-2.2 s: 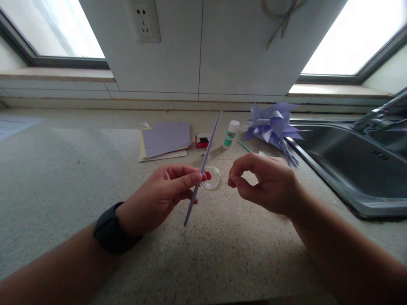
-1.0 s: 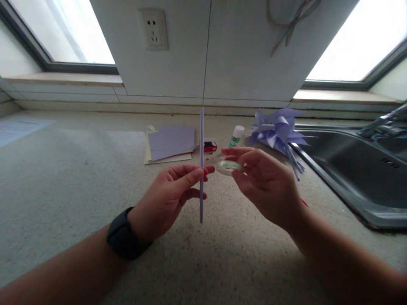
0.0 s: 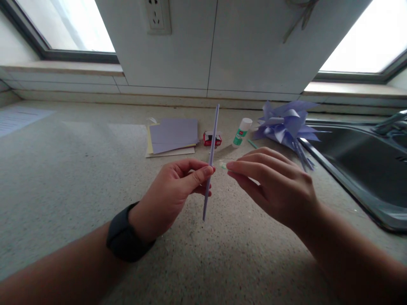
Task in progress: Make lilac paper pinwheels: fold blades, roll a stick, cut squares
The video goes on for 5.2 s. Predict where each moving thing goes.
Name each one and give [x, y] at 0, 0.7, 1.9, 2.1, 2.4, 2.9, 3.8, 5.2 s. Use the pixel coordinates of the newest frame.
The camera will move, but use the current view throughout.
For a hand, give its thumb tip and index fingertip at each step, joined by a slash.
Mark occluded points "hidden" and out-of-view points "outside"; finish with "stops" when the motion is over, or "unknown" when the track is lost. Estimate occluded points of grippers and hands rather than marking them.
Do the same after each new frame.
left hand: [218, 169]/[216, 174] [220, 172]/[218, 178] [218, 170]/[219, 176] [218, 169]/[219, 177] [216, 170]/[222, 175] [224, 180]/[223, 174] [224, 176]/[226, 168] [218, 171]/[225, 171]
right hand: [233, 177]/[226, 172] [232, 181]/[216, 175] [230, 177]/[226, 171] [230, 179]/[222, 174] [228, 181]/[219, 172] [229, 180]/[218, 171] [229, 176]/[224, 171] [224, 179]/[221, 177]

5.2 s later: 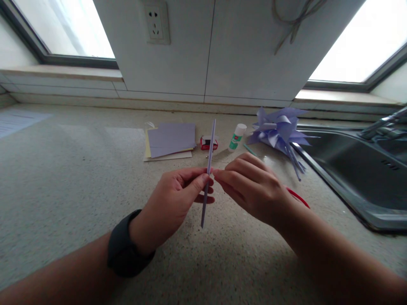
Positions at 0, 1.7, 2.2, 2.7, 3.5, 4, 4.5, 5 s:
rolled lilac paper stick: [209, 171] [199, 164] [195, 164] [197, 167] [206, 175] [208, 182] [203, 175] [198, 166]
clear tape roll: hidden [195, 176] [188, 178] [194, 178] [202, 190] [203, 196] [216, 200] [216, 200]
red-handled scissors: [294, 196] hidden hidden [256, 184] [235, 199] [236, 204] [240, 199] [266, 201]
left hand: [214, 175]/[220, 174] [195, 171]/[195, 171] [195, 169]/[193, 169] [195, 172]/[195, 172] [202, 180]/[203, 180] [204, 184]/[205, 185] [201, 179]/[201, 180] [197, 170]/[196, 173]

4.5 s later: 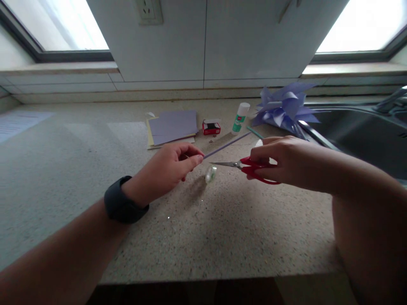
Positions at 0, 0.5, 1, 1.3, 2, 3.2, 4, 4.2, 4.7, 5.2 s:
rolled lilac paper stick: [207, 156] [201, 142] [207, 144] [241, 149] [256, 146] [242, 128] [203, 148] [194, 145] [198, 146] [199, 148]
red-handled scissors: [247, 167] [275, 172] [314, 179] stops
left hand: [205, 159]/[205, 162] [201, 151]/[200, 155] [200, 153]/[201, 158] [216, 161]/[218, 167] [216, 167]/[216, 170] [190, 150]/[197, 141] [165, 141]/[164, 138] [155, 134]/[154, 128] [165, 141]/[165, 132] [162, 141]/[161, 136]

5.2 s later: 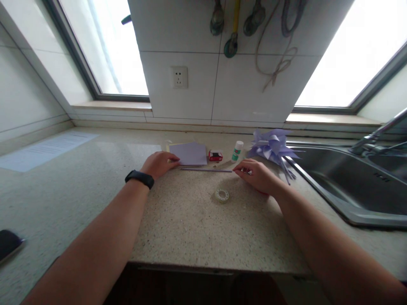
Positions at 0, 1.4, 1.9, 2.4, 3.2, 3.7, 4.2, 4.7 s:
clear tape roll: [221, 195] [222, 194] [245, 170] stops
lilac paper square: [189, 154] [210, 171] [210, 175] [222, 211] [208, 238] [213, 217] [212, 192] [210, 178]
left hand: [177, 163]/[176, 159] [193, 173]/[192, 174] [188, 170]/[188, 172] [190, 194]/[189, 195] [196, 201]/[198, 193] [202, 216]/[212, 202] [214, 191]/[218, 182] [211, 191]/[208, 174]
right hand: [236, 171]/[234, 173] [228, 200]/[229, 188] [239, 176]/[238, 168] [245, 166]/[245, 161] [225, 275]/[221, 249] [237, 235]/[234, 235] [224, 180]/[222, 181] [218, 168]/[217, 162]

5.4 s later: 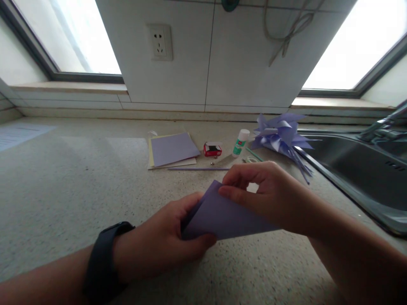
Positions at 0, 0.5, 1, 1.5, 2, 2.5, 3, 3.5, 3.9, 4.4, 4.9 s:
lilac paper square: [225, 215] [227, 224] [229, 226] [229, 227] [230, 229] [230, 230] [229, 232] [228, 234] [227, 243] [225, 244] [218, 229]
left hand: [217, 240]/[221, 204] [214, 217]/[218, 232] [212, 216]/[214, 235] [213, 216]/[211, 239] [213, 218]/[211, 241] [211, 217]/[206, 243] [212, 217]/[203, 245] [213, 219]/[202, 248] [214, 226]/[210, 248] [213, 219]/[211, 232] [209, 216]/[206, 204]
right hand: [219, 191]/[224, 197] [214, 193]/[227, 204] [220, 192]/[221, 202] [219, 192]/[222, 204] [219, 192]/[223, 205] [222, 194]/[224, 207] [220, 194]/[223, 208] [222, 196]/[222, 206] [218, 202]/[219, 212] [216, 201]/[216, 210] [215, 192]/[216, 201]

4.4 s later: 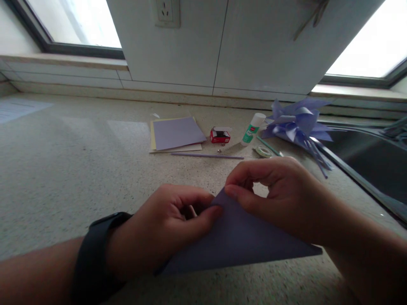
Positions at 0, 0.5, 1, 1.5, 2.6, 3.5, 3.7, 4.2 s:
lilac paper square: [237, 238] [230, 221] [224, 216] [221, 213] [221, 211] [221, 210] stops
left hand: [224, 210]/[219, 222] [220, 205]/[215, 193] [214, 196]/[213, 186] [211, 192]/[210, 181] [207, 192]/[213, 179] stops
right hand: [227, 189]/[227, 199] [227, 179]/[227, 190] [225, 183]/[225, 181] [228, 181]/[225, 179] [228, 186]/[229, 183] [230, 185]/[230, 184] [229, 184]/[229, 182] [230, 182]/[227, 180]

